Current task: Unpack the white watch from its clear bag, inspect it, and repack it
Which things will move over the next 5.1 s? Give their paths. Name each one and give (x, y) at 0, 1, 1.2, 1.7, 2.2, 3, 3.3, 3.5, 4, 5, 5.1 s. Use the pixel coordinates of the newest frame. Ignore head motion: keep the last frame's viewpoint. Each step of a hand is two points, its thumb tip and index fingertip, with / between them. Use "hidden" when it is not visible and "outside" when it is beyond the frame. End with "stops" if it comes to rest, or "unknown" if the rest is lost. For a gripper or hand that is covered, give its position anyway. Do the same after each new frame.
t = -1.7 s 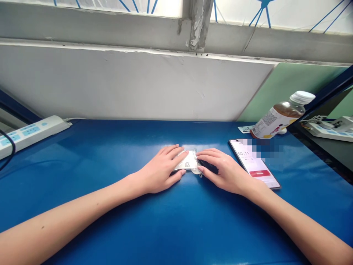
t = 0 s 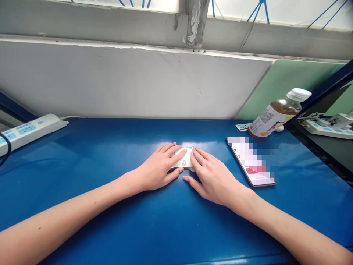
clear plastic bag with white label: (185, 158) (185, 158) (186, 157) (188, 161) (197, 158) (194, 167) (192, 164) (192, 164) (191, 162) (190, 159) (190, 159)
white wristwatch: hidden hidden hidden hidden (200, 155) (191, 160) (191, 158) (191, 159) (190, 156) (194, 157) (194, 157)
left hand: (181, 169)/(187, 152) (182, 171)/(187, 150) (183, 169)/(187, 149) (181, 170)/(190, 153) (181, 170)/(185, 144) (184, 183)/(187, 152) (185, 180)/(186, 149) (185, 180)/(186, 149) (184, 181)/(185, 148) (178, 167)/(189, 154) (178, 165)/(187, 152)
right hand: (186, 175)/(186, 157) (191, 169)/(187, 155) (199, 162)/(191, 153) (203, 155)/(195, 153) (210, 144)/(207, 149) (198, 166)/(192, 150) (199, 180)/(195, 146) (199, 181)/(196, 146) (200, 180)/(197, 143) (201, 166)/(195, 145) (201, 168)/(195, 146)

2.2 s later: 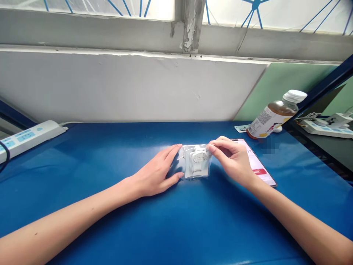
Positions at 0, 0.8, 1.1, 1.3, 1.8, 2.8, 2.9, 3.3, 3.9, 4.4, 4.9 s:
clear plastic bag with white label: (196, 162) (193, 171) (191, 168) (191, 168) (191, 166) (190, 163) (189, 162) (188, 162) (190, 161) (187, 155) (189, 162)
white wristwatch: (199, 158) (190, 164) (190, 162) (190, 162) (190, 160) (193, 160) (193, 161) (194, 160) (193, 161) hidden hidden
left hand: (181, 174)/(184, 148) (184, 187)/(187, 155) (185, 184)/(185, 153) (185, 184)/(185, 153) (184, 185)/(185, 151) (178, 171)/(189, 157) (177, 169)/(186, 156) (184, 175)/(182, 151) (182, 170)/(181, 154) (176, 164)/(175, 137) (181, 174)/(181, 150)
right hand: (209, 147)/(206, 152) (198, 169)/(192, 154) (199, 183)/(194, 150) (199, 185)/(196, 149) (200, 184)/(196, 146) (201, 170)/(194, 148) (200, 172)/(194, 149) (200, 177)/(195, 148) (202, 177)/(194, 150) (204, 156)/(198, 157) (204, 158)/(198, 148)

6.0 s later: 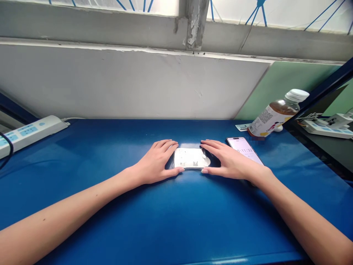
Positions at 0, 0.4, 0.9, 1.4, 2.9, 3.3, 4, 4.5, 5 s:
clear plastic bag with white label: (191, 158) (191, 158) (190, 158) (188, 159) (184, 158) stops
left hand: (183, 170)/(180, 146) (184, 171)/(181, 147) (183, 171)/(181, 147) (183, 170)/(183, 150) stops
right hand: (203, 172)/(200, 145) (203, 173)/(199, 145) (201, 168)/(199, 144) (201, 157)/(193, 150) (200, 162)/(194, 153) (198, 164)/(195, 158) stops

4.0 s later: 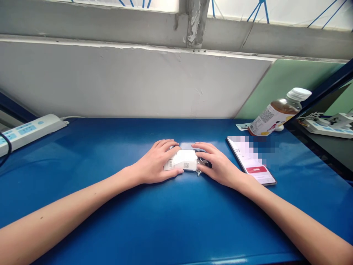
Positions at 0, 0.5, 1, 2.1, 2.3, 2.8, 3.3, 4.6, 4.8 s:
right hand: (197, 165)/(192, 160) (198, 162)/(194, 158) (198, 164)/(194, 159) (198, 163)/(193, 159) (199, 163)/(195, 159) (198, 165)/(195, 157) (198, 164)/(196, 157) stops

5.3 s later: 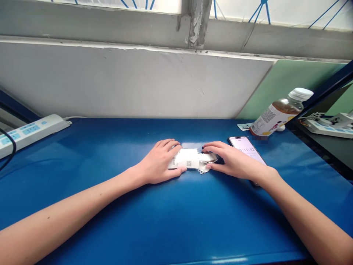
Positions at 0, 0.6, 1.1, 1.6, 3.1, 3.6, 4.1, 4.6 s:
clear plastic bag with white label: (188, 159) (187, 158) (187, 157) (188, 158) (197, 166) stops
white wristwatch: (208, 158) (209, 155) (212, 152) (218, 136) (211, 156) (215, 152) (205, 151) (204, 150)
left hand: (185, 169)/(185, 150) (184, 169)/(185, 150) (184, 168)/(184, 149) (184, 168)/(184, 149) (186, 167)/(194, 167) (201, 172)/(208, 182) (203, 175)/(211, 180) (201, 172)/(210, 174)
right hand: (207, 166)/(202, 154) (210, 161)/(207, 154) (212, 157)/(210, 151) (219, 142)/(216, 133) (207, 162)/(204, 156) (210, 156)/(208, 160) (201, 159)/(200, 163) (200, 156)/(192, 152)

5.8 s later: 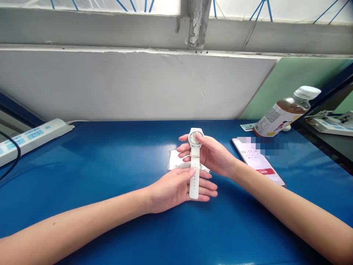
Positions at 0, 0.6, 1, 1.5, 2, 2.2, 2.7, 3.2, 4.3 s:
white wristwatch: (195, 138) (191, 122) (192, 121) (197, 122) (201, 120) (215, 109) (190, 117) (190, 130) (190, 129)
left hand: (199, 168)/(213, 178) (198, 144)/(211, 152) (197, 143)/(208, 150) (198, 140)/(205, 146) (201, 143)/(206, 149) (203, 146)/(213, 149) (194, 138)/(197, 140) (201, 146)/(203, 153) (190, 138)/(196, 149)
right hand: (195, 132)/(181, 139) (188, 115)/(178, 121) (196, 114)/(178, 116) (191, 109)/(185, 118) (196, 107)/(186, 109) (218, 95)/(203, 98) (190, 112)/(186, 112) (190, 110)/(177, 120) (192, 115)/(181, 119)

